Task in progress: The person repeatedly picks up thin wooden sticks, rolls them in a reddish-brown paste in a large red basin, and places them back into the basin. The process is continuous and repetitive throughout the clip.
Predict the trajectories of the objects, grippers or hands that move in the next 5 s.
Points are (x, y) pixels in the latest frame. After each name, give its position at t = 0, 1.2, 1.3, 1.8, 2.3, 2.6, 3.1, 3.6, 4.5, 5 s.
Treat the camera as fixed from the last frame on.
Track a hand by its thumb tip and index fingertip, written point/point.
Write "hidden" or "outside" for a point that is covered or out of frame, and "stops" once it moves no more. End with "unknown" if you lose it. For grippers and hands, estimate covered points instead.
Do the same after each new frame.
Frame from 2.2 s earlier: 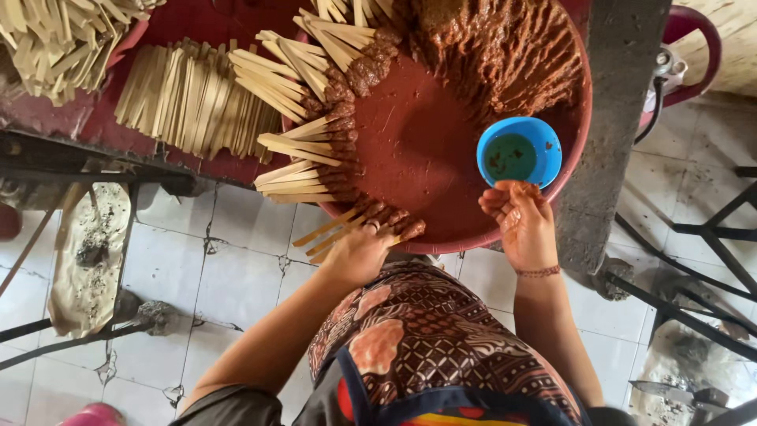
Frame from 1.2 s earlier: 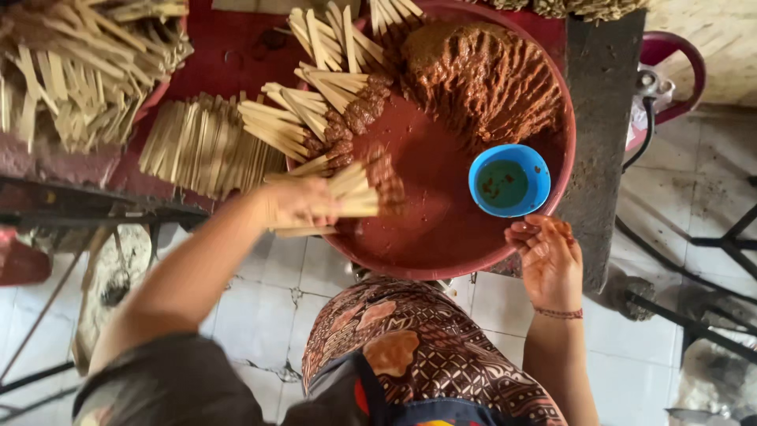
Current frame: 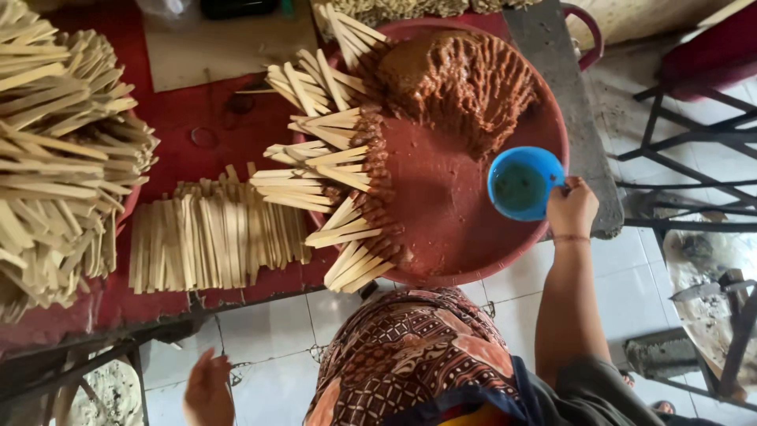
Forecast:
blue plastic cup: (525, 183) (427, 144) stops
flat wooden stick: hidden hidden hidden hidden hidden (252, 227) (473, 228) (504, 210) (510, 199) (479, 209)
left hand: (218, 359)/(212, 350) (235, 324)/(231, 314) (227, 322)/(223, 312) (252, 241)/(251, 237) (249, 232)/(247, 241) (251, 241)/(257, 234) (475, 240)/(471, 230) (495, 215)/(503, 215) (510, 208)/(510, 198) (470, 228)/(476, 211)
right hand: (560, 189)/(562, 183) (459, 130)/(464, 130) (483, 146)/(485, 139) (485, 166)/(474, 154) (494, 167)/(499, 170) (505, 111)/(503, 111) (512, 139)/(512, 142) (522, 151)/(503, 158) (523, 140)/(502, 149) (500, 136)/(499, 139)

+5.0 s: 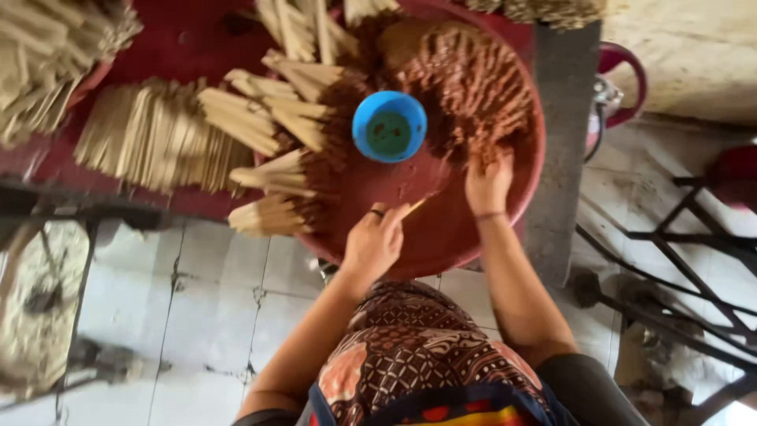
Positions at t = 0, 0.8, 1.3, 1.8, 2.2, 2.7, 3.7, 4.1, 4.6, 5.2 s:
flat wooden stick: (409, 209) (308, 250) stops
flat wooden stick: hidden hidden hidden (180, 131) (321, 229) (424, 239) (449, 219) (405, 213) (327, 249) (315, 256)
left hand: (395, 225)/(407, 211) (231, 213)/(231, 207) (205, 164)/(206, 149) (185, 153)/(189, 147) (318, 213)/(327, 220) (414, 254)/(423, 246) (437, 238)/(448, 218) (390, 241)/(402, 222) (346, 279)/(333, 256) (214, 151)/(210, 149)
right hand: (474, 150)/(474, 153) (485, 151)/(488, 153) (476, 131)/(474, 135) (472, 187)/(473, 192) (447, 192)/(441, 187) (480, 191)/(447, 189) (499, 167)/(474, 172) (476, 145)/(476, 147) (464, 162)/(471, 159) (469, 164)/(472, 162)

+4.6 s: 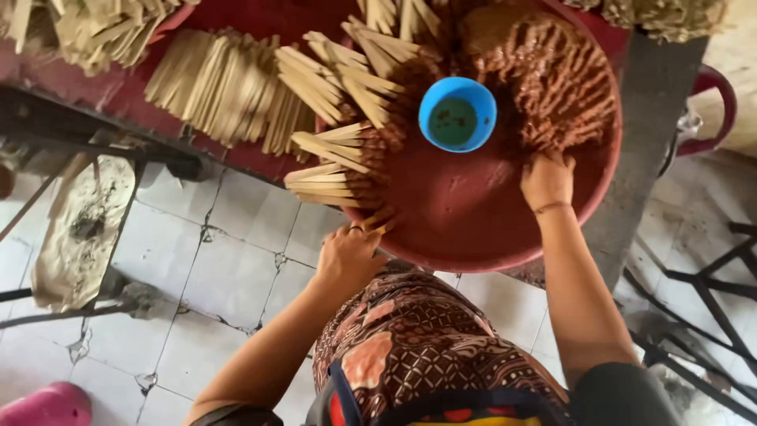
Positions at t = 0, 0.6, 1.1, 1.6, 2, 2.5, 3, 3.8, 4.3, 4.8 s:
flat wooden stick: hidden hidden (265, 96) (412, 181) (488, 225) (495, 210) (510, 221) (408, 246) (378, 243) (378, 243)
left hand: (388, 266)/(379, 242) (281, 118)/(276, 116) (271, 114)/(270, 109) (410, 191)/(411, 171) (475, 233)/(484, 233) (484, 227)/(485, 215) (497, 233)/(495, 224) (391, 257)/(418, 242) (334, 217)/(344, 198) (314, 126)/(310, 116)
right hand: (522, 172)/(529, 170) (529, 175)/(533, 173) (565, 140)/(567, 125) (511, 184)/(504, 183) (547, 180)/(518, 169) (575, 187)/(531, 166) (567, 171)/(544, 185) (498, 166)/(502, 149) (491, 229)/(494, 222) (506, 186)/(510, 187)

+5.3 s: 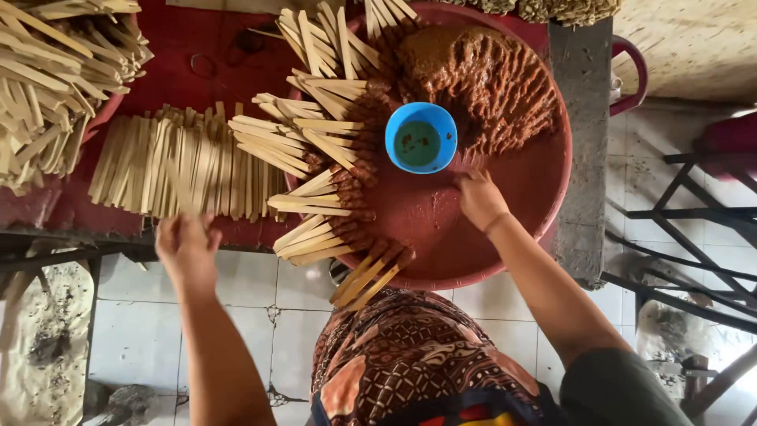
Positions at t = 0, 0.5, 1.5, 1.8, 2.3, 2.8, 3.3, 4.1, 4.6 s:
flat wooden stick: (182, 196) (360, 238) (477, 222) (477, 220) (491, 212) (485, 231) (477, 222) (415, 214) (393, 275)
left hand: (190, 217)/(193, 216) (358, 259)/(366, 251) (478, 234)/(481, 231) (480, 238)/(474, 228) (484, 232)/(478, 217) (478, 238)/(479, 246) (462, 240)/(465, 233) (411, 242)/(414, 232) (395, 301)/(393, 288)
right hand: (467, 190)/(459, 179) (475, 204)/(471, 194) (502, 191)/(495, 173) (548, 172)/(497, 173) (539, 155)/(513, 165) (525, 158)/(508, 183) (523, 168)/(499, 179) (468, 184)/(459, 190) (488, 154)/(486, 147)

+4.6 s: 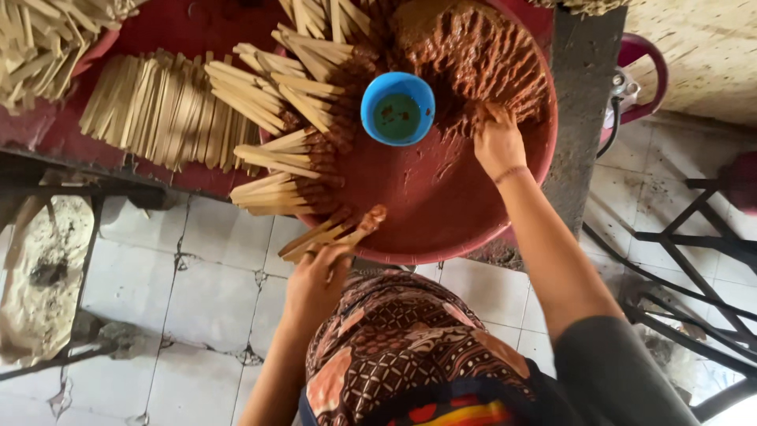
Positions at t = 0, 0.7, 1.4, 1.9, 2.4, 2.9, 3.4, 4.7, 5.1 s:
flat wooden stick: (352, 238) (352, 251) (343, 256) stops
left hand: (349, 263)/(349, 250) (345, 258)/(331, 233) (239, 124)/(239, 122) (401, 160)/(391, 121) (441, 158)/(443, 149) (156, 166)/(155, 183) (200, 172)/(198, 156) (419, 228)/(423, 224) (439, 221)/(444, 227)
right hand: (479, 135)/(479, 128) (510, 140)/(507, 150) (521, 109)/(517, 111) (508, 122)/(486, 130) (518, 138)/(492, 145) (518, 133)/(518, 137) (513, 114)/(519, 112) (459, 168)/(448, 151) (472, 173)/(463, 153)

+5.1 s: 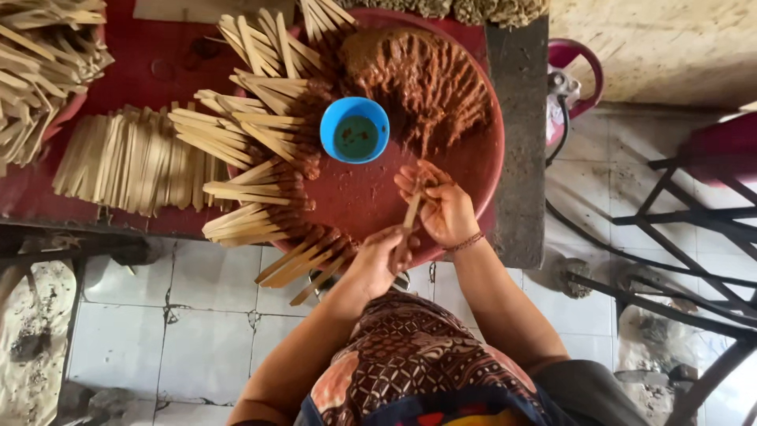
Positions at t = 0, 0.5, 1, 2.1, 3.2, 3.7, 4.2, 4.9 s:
flat wooden stick: (410, 215) (430, 210) (416, 218) (349, 277) (326, 272) stops
flat wooden stick: hidden hidden hidden hidden hidden (164, 159) (343, 209) (406, 207)
left hand: (407, 234)/(413, 239) (421, 235)/(418, 229) (409, 237)/(407, 232) (365, 298)/(356, 279) (206, 184)/(210, 182) (183, 193)/(186, 185) (333, 232)/(338, 227) (405, 220)/(409, 220)
right hand: (429, 185)/(419, 168) (479, 179)/(426, 172) (453, 160)/(433, 169) (449, 157)/(456, 149) (445, 125)/(447, 124) (441, 165)/(443, 168) (418, 182)/(411, 175) (429, 176)/(417, 158)

